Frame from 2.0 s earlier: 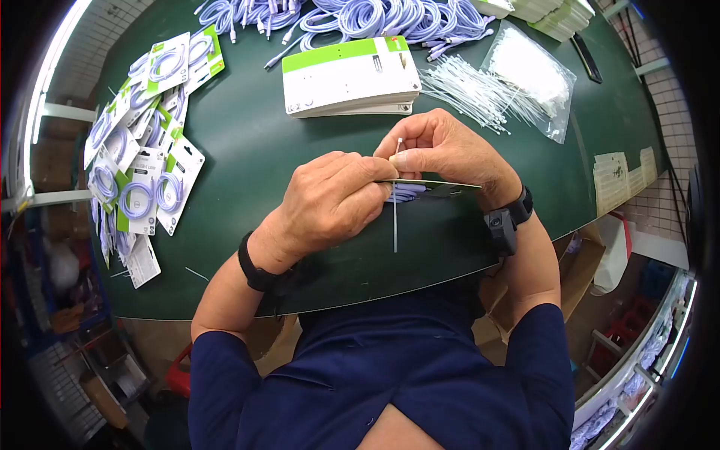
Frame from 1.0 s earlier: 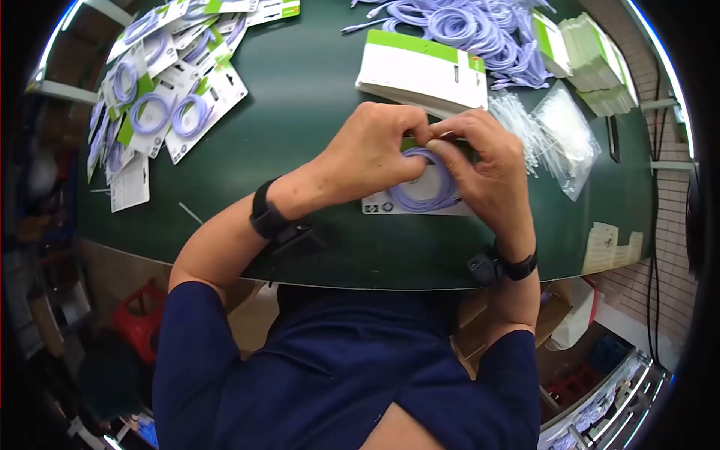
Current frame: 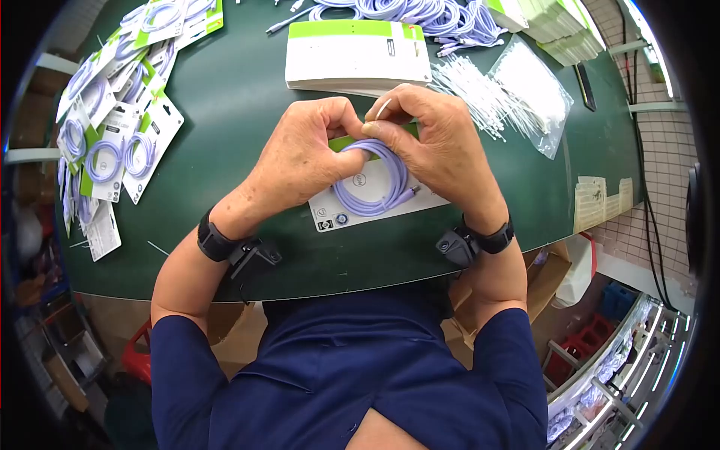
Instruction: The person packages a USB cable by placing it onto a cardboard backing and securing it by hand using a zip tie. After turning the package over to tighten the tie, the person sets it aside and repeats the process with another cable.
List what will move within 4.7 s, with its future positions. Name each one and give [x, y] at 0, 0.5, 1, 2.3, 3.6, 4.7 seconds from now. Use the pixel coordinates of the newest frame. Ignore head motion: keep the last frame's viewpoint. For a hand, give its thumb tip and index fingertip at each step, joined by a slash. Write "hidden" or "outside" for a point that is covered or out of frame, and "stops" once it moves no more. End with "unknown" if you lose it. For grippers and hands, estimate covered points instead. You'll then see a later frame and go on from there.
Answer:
green and white cardboard backing card: [377, 180] [374, 176] [372, 178] [377, 178] [366, 170] [356, 167]
coiled lavender USB cable: [370, 178] [369, 171] [367, 176] [371, 177] [359, 167] [352, 165]
white zip tie: [381, 111] [389, 119] [376, 115] [366, 99] [374, 137] [367, 135]
left hand: [358, 152]/[356, 143] [358, 148]/[358, 137] [355, 153]/[355, 144] [357, 155]/[360, 143] [342, 143]/[367, 126] [339, 143]/[360, 128]
right hand: [372, 132]/[376, 108] [385, 149]/[371, 117] [377, 131]/[377, 114] [366, 120]/[369, 108] [374, 170]/[374, 154] [366, 157]/[380, 155]

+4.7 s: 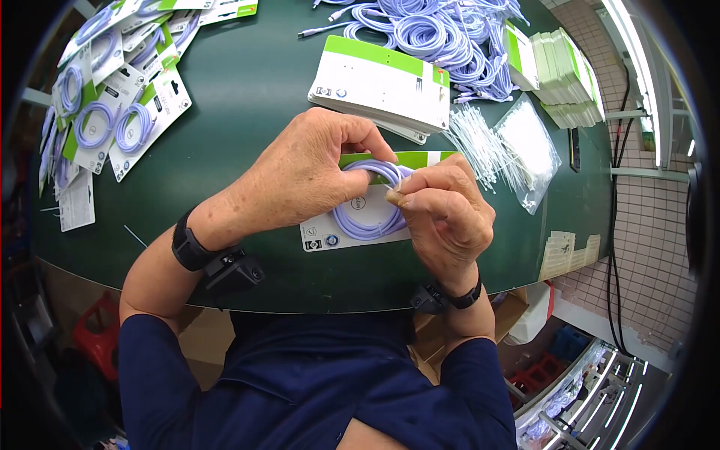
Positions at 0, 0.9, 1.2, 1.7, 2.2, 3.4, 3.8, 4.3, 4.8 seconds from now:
green and white cardboard backing card: [377, 205] [377, 203] [377, 205] [387, 215] [411, 204] [413, 240] [410, 234] [413, 236] [406, 117]
coiled lavender USB cable: [371, 200] [369, 200] [368, 200] [369, 210] [376, 205] [387, 239] [385, 224] [393, 231] [378, 144]
white zip tie: [397, 178] [396, 176] [384, 175] [384, 184] [371, 172] [399, 182] [404, 180] [400, 183] hidden
right hand: [388, 197]/[408, 201] [386, 195]/[402, 200] [388, 192]/[393, 191] [389, 216]/[398, 217] [503, 144]/[504, 139] [402, 190]/[411, 184] [420, 173]/[423, 171] [420, 172]/[419, 172] [473, 144]/[459, 119]

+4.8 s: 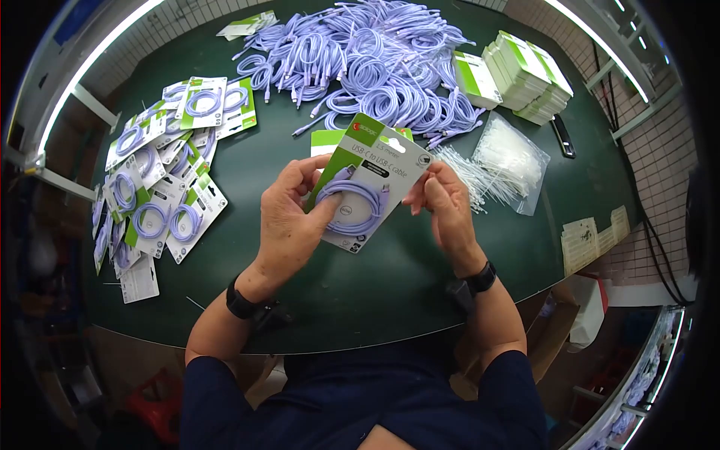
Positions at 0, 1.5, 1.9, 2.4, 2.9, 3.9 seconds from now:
green and white cardboard backing card: [366, 182] [375, 194] [373, 193] [371, 200] [356, 186] [354, 189]
coiled lavender USB cable: [350, 207] [369, 216] [367, 213] [371, 220] [357, 206] [352, 211]
left hand: [342, 197]/[337, 162] [357, 202]/[367, 185] [356, 195]/[361, 174] [373, 205]/[376, 190] [356, 190]/[360, 174] [353, 194]/[359, 178]
right hand: [422, 183]/[411, 168] [394, 190]/[402, 154] [393, 190]/[386, 169] [391, 192]/[384, 172] [383, 214]/[380, 187] [368, 241]/[363, 213]

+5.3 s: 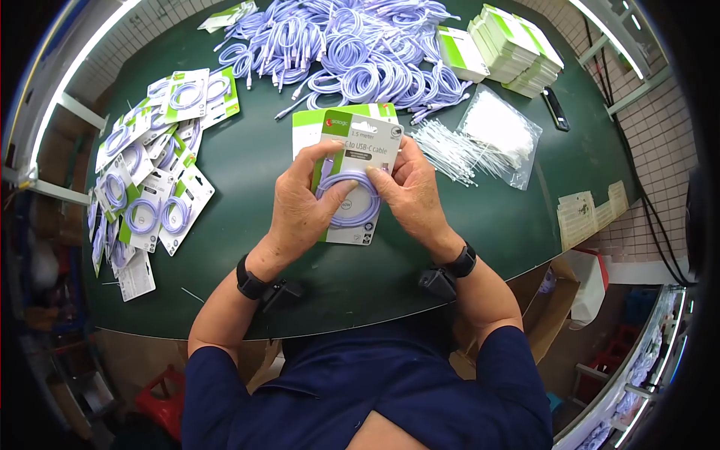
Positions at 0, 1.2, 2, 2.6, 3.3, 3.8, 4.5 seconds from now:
green and white cardboard backing card: [356, 177] [346, 201] [353, 203] [346, 187] [307, 152] [313, 155] [337, 161]
coiled lavender USB cable: [349, 199] [344, 205] [354, 203] [349, 191] [323, 160] hidden hidden
white zip tie: hidden hidden hidden hidden [290, 127] [263, 118] hidden
white zip tie: hidden hidden hidden hidden [417, 159] [445, 126] [412, 189]
left hand: [351, 182]/[342, 149] [340, 187]/[319, 140] [346, 190]/[342, 175] [332, 179]/[335, 161] [302, 173]/[297, 147] [311, 176]/[307, 146] [343, 183]/[345, 167]
right hand: [371, 166]/[370, 144] [358, 199]/[356, 154] [367, 187]/[371, 165] [423, 149]/[427, 144] [432, 159]/[438, 158] [442, 129]/[443, 134] [413, 151]/[409, 150]

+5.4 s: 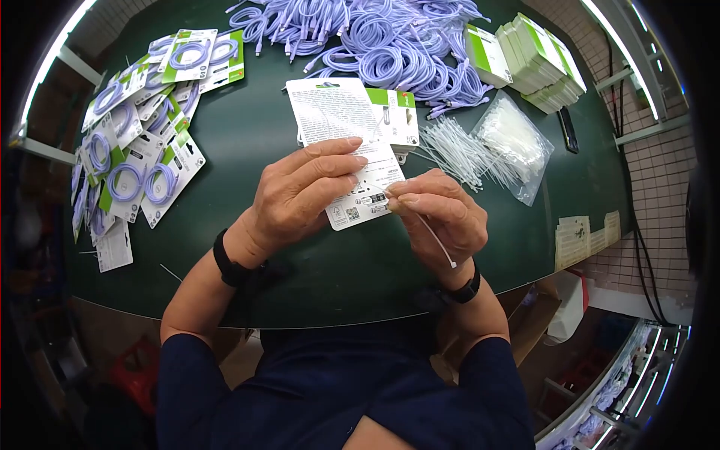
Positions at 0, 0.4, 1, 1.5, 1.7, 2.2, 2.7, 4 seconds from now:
green and white cardboard backing card: [347, 152] [344, 150] [343, 152] [359, 228] [392, 239] [376, 225] [348, 200] [355, 177]
coiled lavender USB cable: hidden hidden hidden hidden hidden [373, 235] [348, 207] [359, 182]
white zip tie: [428, 228] [417, 227] [410, 223] [442, 227] [438, 200] [397, 160] hidden [364, 193]
left hand: [358, 195]/[346, 182] [354, 192]/[344, 182] [351, 190]/[349, 186] [379, 244]/[382, 243] [387, 242]/[384, 236] [369, 198]/[374, 198] [341, 160]/[353, 155] [343, 165]/[347, 138]
right hand: [387, 205]/[406, 197] [382, 203]/[397, 196] [379, 202]/[388, 193] [399, 255]/[404, 237] [398, 234]/[400, 223] [392, 180]/[382, 171] [371, 203]/[358, 198] [362, 228]/[374, 232]

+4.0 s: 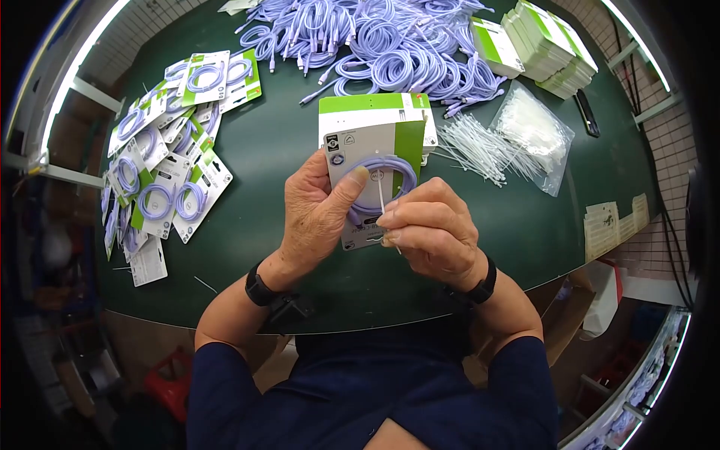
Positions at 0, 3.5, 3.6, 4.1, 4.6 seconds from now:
green and white cardboard backing card: [374, 182] [382, 198] [383, 199] [382, 199] [377, 201]
coiled lavender USB cable: [378, 187] [378, 201] stops
left hand: [361, 171]/[363, 145] [376, 184]/[380, 162] [376, 185]/[381, 162] [379, 188]/[382, 167] [377, 190]/[378, 168]
right hand: [383, 231]/[394, 233] [395, 194]/[394, 189] [396, 193]/[397, 188] [400, 185]/[397, 179] [391, 188]/[390, 177]

